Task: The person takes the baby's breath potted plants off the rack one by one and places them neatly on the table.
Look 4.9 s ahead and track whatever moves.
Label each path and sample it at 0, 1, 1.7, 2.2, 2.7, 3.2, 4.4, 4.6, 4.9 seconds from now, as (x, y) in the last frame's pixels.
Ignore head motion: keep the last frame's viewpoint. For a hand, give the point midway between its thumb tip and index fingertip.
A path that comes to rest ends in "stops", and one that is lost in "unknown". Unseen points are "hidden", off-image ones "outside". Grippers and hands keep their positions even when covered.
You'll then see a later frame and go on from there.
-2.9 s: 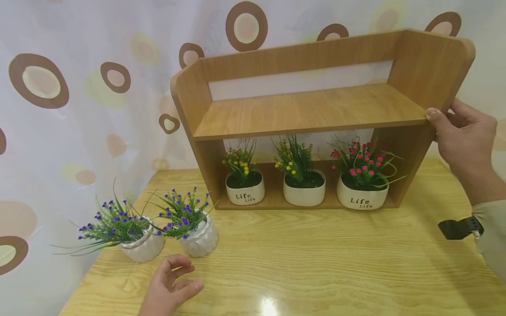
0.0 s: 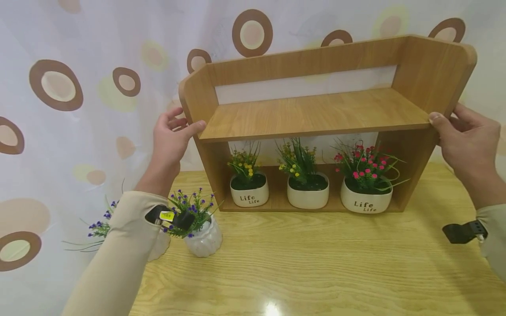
left hand: (202, 117) (208, 123) stops
right hand: (432, 112) (432, 112) (433, 111) (446, 117) (400, 154) (361, 178) (287, 200) (280, 197) (273, 193)

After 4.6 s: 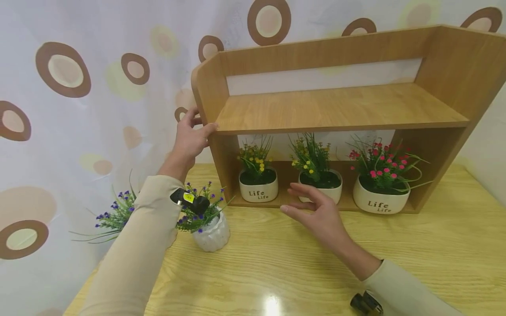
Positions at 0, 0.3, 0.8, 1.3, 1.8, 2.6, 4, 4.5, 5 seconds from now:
right hand: (292, 195) (285, 190) (278, 183) (274, 179) (271, 176) (270, 175) (270, 177) (270, 179) (274, 183)

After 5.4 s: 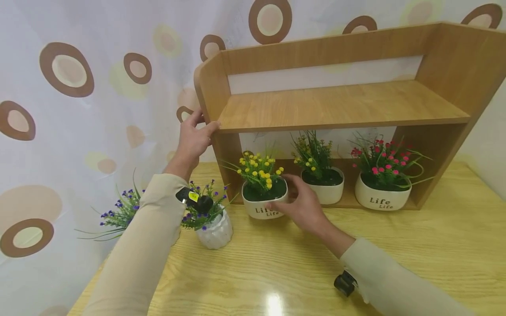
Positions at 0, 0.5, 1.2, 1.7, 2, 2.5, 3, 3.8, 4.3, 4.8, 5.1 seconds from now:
yellow flowers in white "Life" pot: (264, 190) (274, 201) (280, 216) (278, 223) (276, 223) (270, 225) stops
right hand: (279, 188) (290, 199) (296, 214) (295, 221) (291, 222) (286, 222) (284, 223) (283, 223) (285, 222) (298, 222) (308, 219)

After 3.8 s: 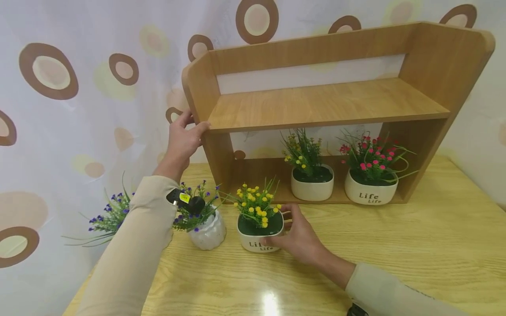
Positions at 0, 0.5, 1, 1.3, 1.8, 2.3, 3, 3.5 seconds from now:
right hand: (276, 221) (278, 220) (290, 220) (300, 216) (317, 207) (331, 193) (334, 178) (328, 175)

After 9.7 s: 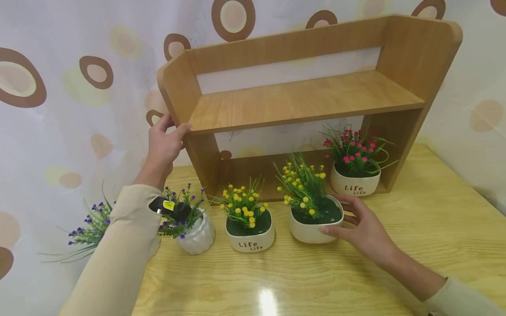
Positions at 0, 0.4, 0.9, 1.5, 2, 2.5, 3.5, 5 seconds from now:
right hand: (331, 208) (334, 213) (331, 212) (328, 215) (328, 217) (328, 217) (328, 218) (367, 203)

